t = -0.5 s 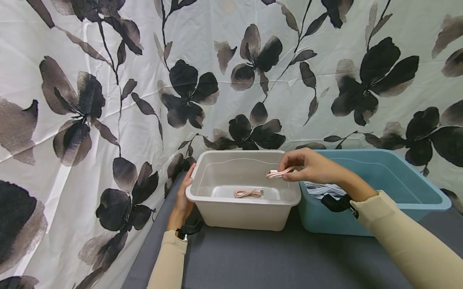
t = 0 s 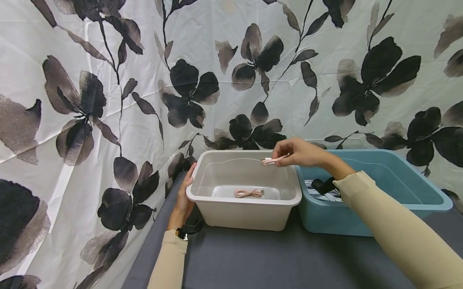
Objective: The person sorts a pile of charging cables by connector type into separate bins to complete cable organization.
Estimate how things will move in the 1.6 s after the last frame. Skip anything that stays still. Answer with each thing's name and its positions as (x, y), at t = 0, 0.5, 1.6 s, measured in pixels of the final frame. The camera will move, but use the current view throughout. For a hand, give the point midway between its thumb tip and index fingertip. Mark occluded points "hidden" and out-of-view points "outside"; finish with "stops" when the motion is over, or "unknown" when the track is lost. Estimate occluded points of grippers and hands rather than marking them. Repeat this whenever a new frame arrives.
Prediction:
coiled pink charging cable: (272, 161) (265, 159) (256, 190)

